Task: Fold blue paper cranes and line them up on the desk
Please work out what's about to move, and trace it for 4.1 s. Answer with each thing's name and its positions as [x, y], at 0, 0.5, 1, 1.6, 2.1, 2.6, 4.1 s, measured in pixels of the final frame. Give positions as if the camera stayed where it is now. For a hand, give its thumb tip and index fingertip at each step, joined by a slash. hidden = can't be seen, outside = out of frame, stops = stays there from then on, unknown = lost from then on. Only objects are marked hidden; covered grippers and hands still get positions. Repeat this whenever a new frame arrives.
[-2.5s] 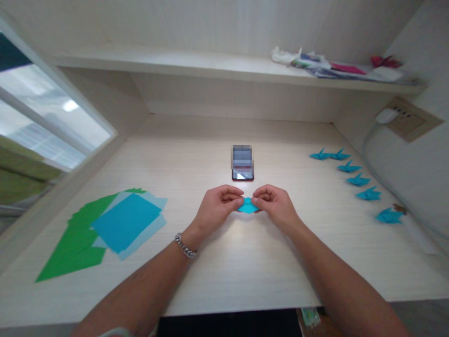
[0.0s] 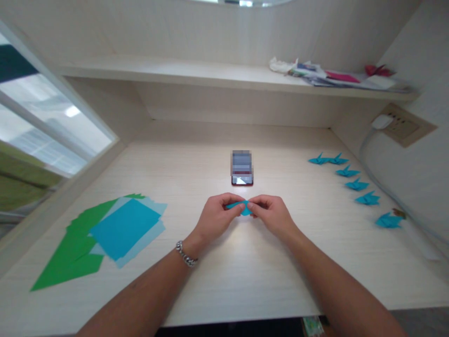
right hand: [249, 206]/[246, 207] [248, 210]/[247, 205] [249, 208]/[246, 206] [250, 208]/[247, 204] [251, 205]/[251, 196] [248, 207]/[247, 207] [252, 203]/[252, 206]

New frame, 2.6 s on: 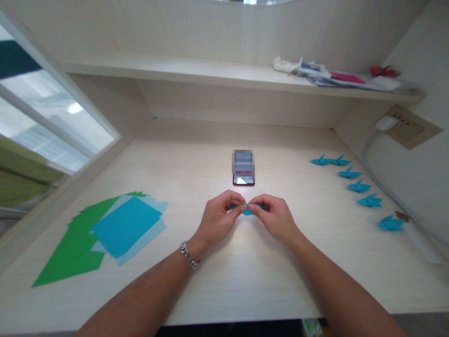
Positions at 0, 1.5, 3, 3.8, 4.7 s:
right hand: [249, 207]/[248, 208] [253, 204]/[253, 207] [252, 202]/[249, 195] [250, 206]/[249, 204] [251, 205]/[249, 204]

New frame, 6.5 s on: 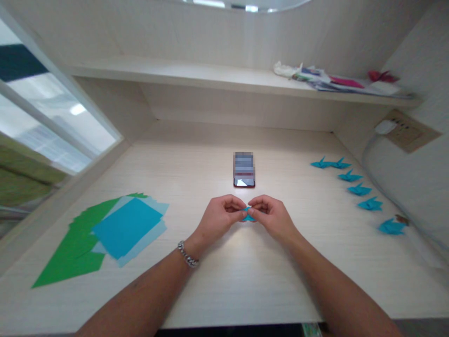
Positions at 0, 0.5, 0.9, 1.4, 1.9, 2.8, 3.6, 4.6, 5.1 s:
partly folded blue paper crane: [248, 214] [247, 214] [248, 215] [250, 213] [249, 213] [244, 197] [248, 213] stops
left hand: [248, 215]/[247, 209] [248, 210]/[246, 205] [250, 212]/[246, 206] [248, 211]/[242, 204] [248, 209]/[247, 201] [247, 204]/[251, 202] [247, 212]/[249, 209] stops

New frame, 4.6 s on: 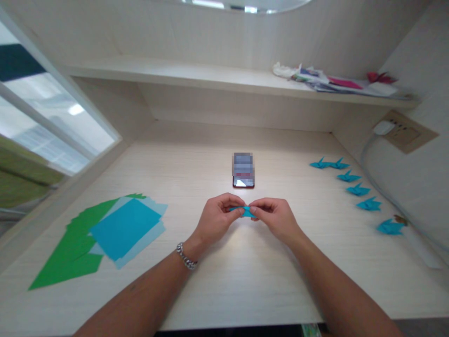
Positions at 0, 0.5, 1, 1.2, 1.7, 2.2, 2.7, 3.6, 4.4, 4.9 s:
partly folded blue paper crane: [247, 212] [247, 213] [246, 211] [246, 211] [247, 211] [246, 216] [247, 215] [247, 203] [247, 199] [247, 199]
left hand: [246, 210]/[245, 206] [247, 210]/[244, 207] [245, 208]/[240, 205] [246, 209]/[241, 205] [246, 207]/[245, 199] [246, 212]/[245, 210] [245, 212]/[241, 205] [237, 196]/[236, 189] [247, 205]/[247, 203] [247, 206]/[248, 203]
right hand: [251, 211]/[248, 210] [249, 210]/[247, 214] [250, 210]/[250, 212] [250, 211]/[249, 214] [251, 210]/[250, 213] [250, 215]/[248, 217] [254, 212]/[252, 216] [255, 205]/[253, 203] [252, 203]/[251, 200] [252, 205]/[252, 206]

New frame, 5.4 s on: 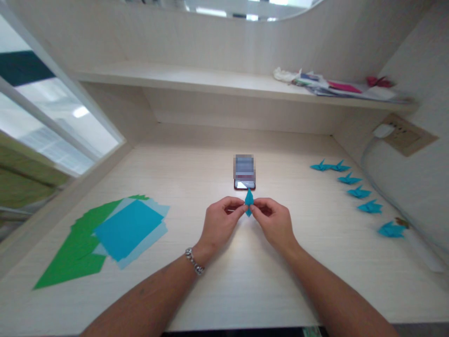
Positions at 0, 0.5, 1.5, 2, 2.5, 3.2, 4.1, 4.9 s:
partly folded blue paper crane: [249, 201] [249, 201] [248, 200] [252, 196] [253, 199] [250, 201] [247, 210] [250, 217]
left hand: [248, 206]/[247, 205] [247, 206]/[246, 206] [245, 208]/[248, 206] [249, 212]/[256, 208] [250, 210]/[252, 207] [247, 208]/[250, 204] [249, 207]/[248, 208] [253, 211]/[252, 212]

